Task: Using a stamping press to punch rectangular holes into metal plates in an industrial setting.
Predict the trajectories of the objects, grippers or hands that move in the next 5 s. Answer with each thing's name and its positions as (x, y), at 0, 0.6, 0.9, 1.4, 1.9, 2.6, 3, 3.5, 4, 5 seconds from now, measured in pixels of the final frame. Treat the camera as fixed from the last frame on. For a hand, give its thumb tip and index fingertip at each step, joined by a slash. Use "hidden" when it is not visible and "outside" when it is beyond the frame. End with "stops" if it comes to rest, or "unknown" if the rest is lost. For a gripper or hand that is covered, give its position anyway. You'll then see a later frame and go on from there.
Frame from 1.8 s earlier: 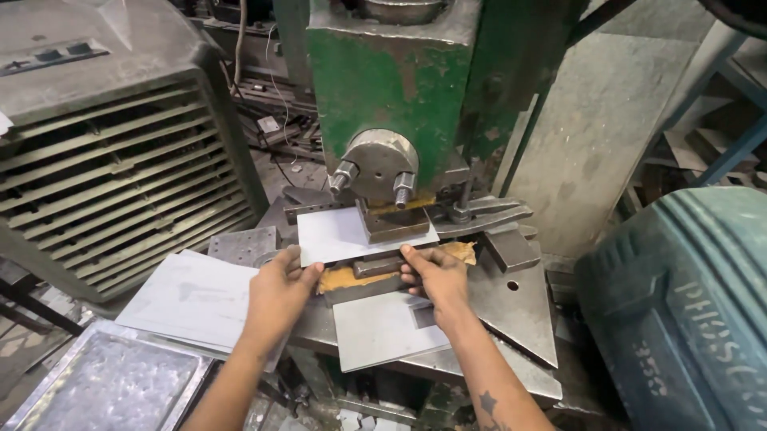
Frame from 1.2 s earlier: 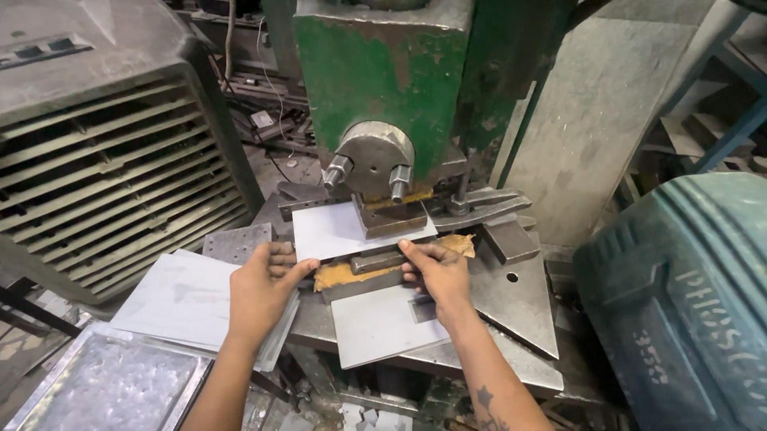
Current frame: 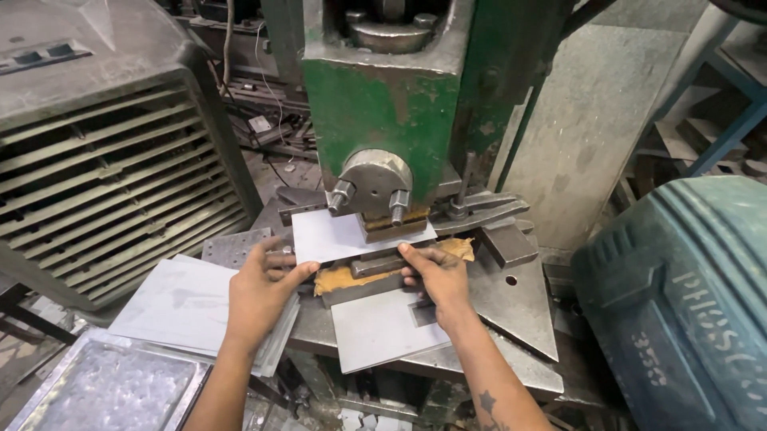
grey rectangular metal plate: (361, 232) (367, 239) (405, 293) (408, 323) (397, 333) stops
grey rectangular metal plate: (191, 308) (191, 308) (191, 308) (191, 308) (315, 333) (362, 287) (352, 243) (360, 236) stops
left hand: (314, 266)/(281, 242) (300, 254)/(295, 255) (279, 245)/(295, 258) (234, 234)/(245, 233) (295, 282)/(282, 271) (300, 284)/(303, 279) (286, 270)/(285, 264) (318, 280)/(297, 252) (314, 270)/(295, 254) (316, 270)/(287, 248)
right hand: (403, 246)/(406, 259) (414, 245)/(407, 248) (449, 316)/(442, 322) (438, 336)/(433, 355) (353, 360)/(344, 357) (405, 303)/(402, 304) (395, 252)/(392, 254) (405, 246)/(406, 256) stops

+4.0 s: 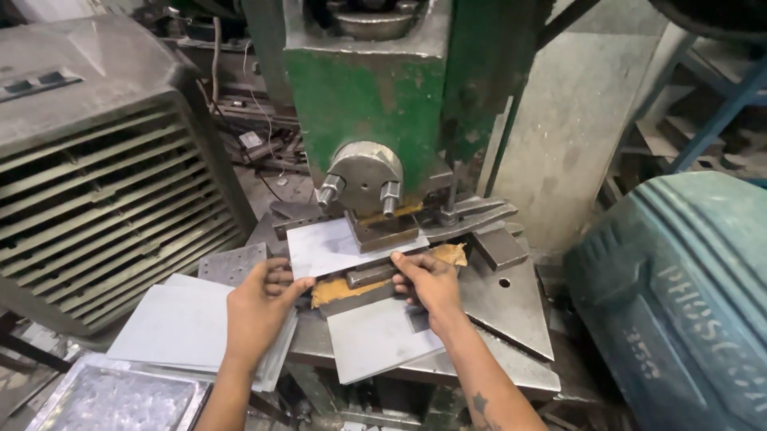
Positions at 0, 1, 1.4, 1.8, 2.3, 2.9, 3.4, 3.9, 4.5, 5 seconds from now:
grey rectangular metal plate: (356, 243) (355, 245) (352, 241) (361, 248) (405, 323) (399, 329) stops
left hand: (310, 280)/(291, 266) (312, 281)/(283, 261) (311, 278)/(288, 256) (298, 267)/(295, 270) (293, 264)/(300, 279) (301, 279)/(300, 275) (357, 387)/(344, 360) (367, 391)/(344, 378) (196, 420)/(209, 419) (140, 372)/(139, 394)
right hand: (398, 254)/(398, 267) (397, 255)/(401, 268) (397, 253)/(403, 268) (401, 250)/(394, 257) (446, 332)/(441, 338) (460, 326)/(475, 313) (440, 353)/(470, 311) stops

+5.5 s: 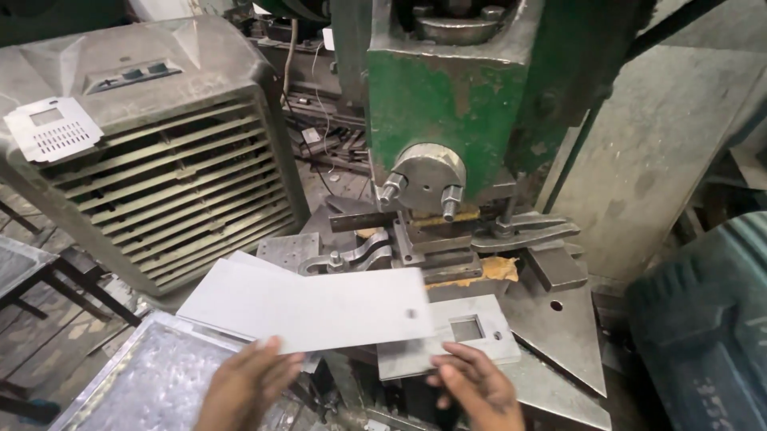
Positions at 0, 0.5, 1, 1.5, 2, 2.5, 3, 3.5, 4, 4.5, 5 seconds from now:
grey rectangular metal plate: (336, 310) (400, 254) (405, 245) (405, 247) (409, 247) stops
left hand: (273, 338)/(271, 345) (343, 282)/(352, 286) (358, 281)/(349, 271) (360, 286)/(319, 256) (354, 282)/(313, 254) (356, 280)/(314, 253) (355, 281)/(314, 254) (354, 279)/(317, 254) (357, 279)/(321, 256) (357, 279)/(322, 254) (339, 272)/(344, 273)
right hand: (450, 370)/(449, 349) (439, 268)/(435, 271) (440, 263)/(439, 275) (448, 266)/(442, 275) stops

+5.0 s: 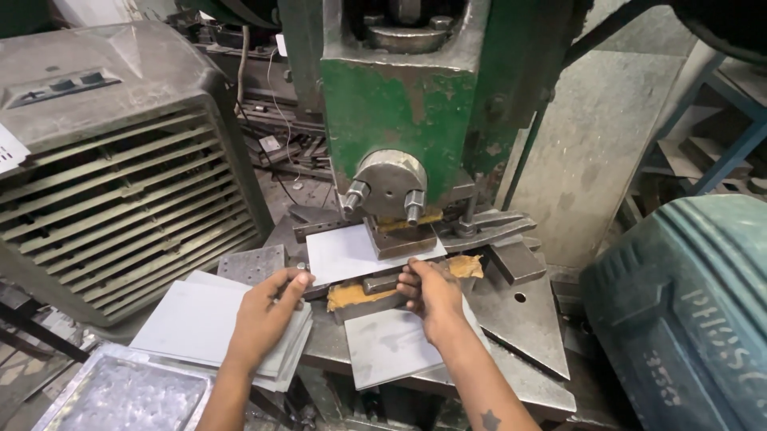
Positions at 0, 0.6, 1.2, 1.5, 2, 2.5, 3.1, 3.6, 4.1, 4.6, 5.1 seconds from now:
grey rectangular metal plate: (375, 253) (370, 256) (418, 339) (417, 338) (410, 342) stops
grey rectangular metal plate: (211, 323) (211, 323) (211, 323) (211, 323) (175, 346) (289, 311) (378, 252) (368, 255) stops
left hand: (303, 279)/(309, 279) (314, 288)/(305, 286) (304, 274)/(297, 297) (295, 273)/(297, 286) (147, 345)/(120, 357) (193, 328)/(215, 324) (310, 283)/(315, 280) (300, 294)/(294, 290) (322, 293)/(310, 276) (316, 293)/(275, 251) (319, 287)/(277, 253)
right hand: (415, 261)/(411, 270) (402, 272)/(397, 278) (442, 351)/(437, 356) (439, 354)/(438, 381) (420, 367)/(414, 389) (384, 373)/(382, 368) (405, 274)/(404, 276) (398, 267)/(397, 272) (403, 265)/(403, 272) (403, 265)/(407, 280) (405, 264)/(407, 277)

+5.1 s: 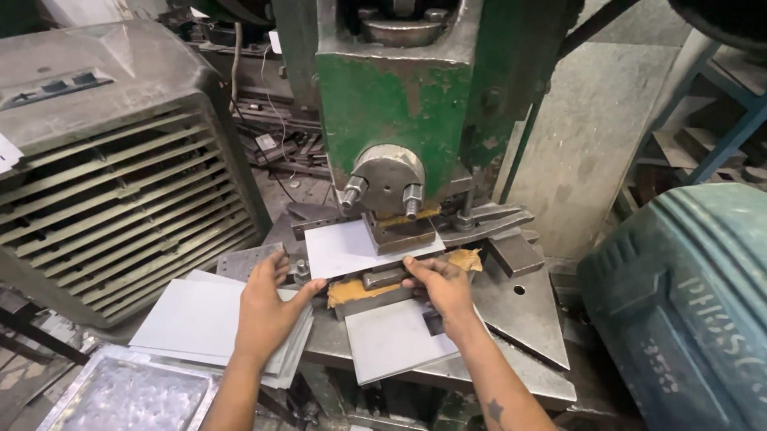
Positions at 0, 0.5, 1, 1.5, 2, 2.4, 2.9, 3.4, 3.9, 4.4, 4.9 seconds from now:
grey rectangular metal plate: (373, 248) (374, 247) (374, 244) (373, 250) (424, 327) (417, 332) stops
grey rectangular metal plate: (211, 322) (211, 322) (211, 322) (211, 322) (211, 322) (211, 322) (221, 315) (189, 319) (305, 287) (373, 251) (365, 248)
left hand: (322, 283)/(279, 250) (323, 283)/(279, 251) (318, 278)/(286, 250) (302, 270)/(305, 262) (283, 258)/(296, 263) (237, 292)/(172, 261) (142, 340)/(139, 350) (104, 340)/(117, 341) (214, 299)/(228, 297) (319, 289)/(316, 286) (322, 296)/(299, 275)
right hand: (408, 259)/(410, 272) (408, 258)/(411, 272) (410, 254)/(409, 266) (402, 257)/(395, 266) (445, 340)/(440, 343) (447, 343)/(445, 370) (433, 346)/(430, 368) (436, 354)/(434, 372) (404, 357)/(399, 358) (404, 268)/(403, 274) (397, 261)/(397, 274)

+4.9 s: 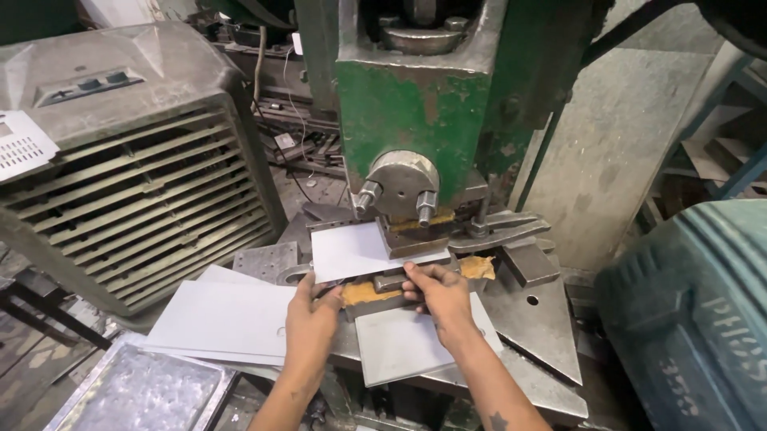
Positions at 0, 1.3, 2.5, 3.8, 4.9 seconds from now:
grey rectangular metal plate: (380, 250) (388, 247) (388, 246) (430, 334) (425, 331)
grey rectangular metal plate: (228, 320) (228, 320) (228, 320) (228, 320) (169, 321)
left hand: (335, 295)/(314, 273) (340, 294)/(301, 251) (333, 279)/(299, 250) (258, 271)/(233, 251) (78, 343)/(91, 359)
right hand: (410, 264)/(410, 277) (421, 262)/(425, 275) (423, 259)/(434, 273) (469, 353)/(469, 374) (457, 376)/(452, 394)

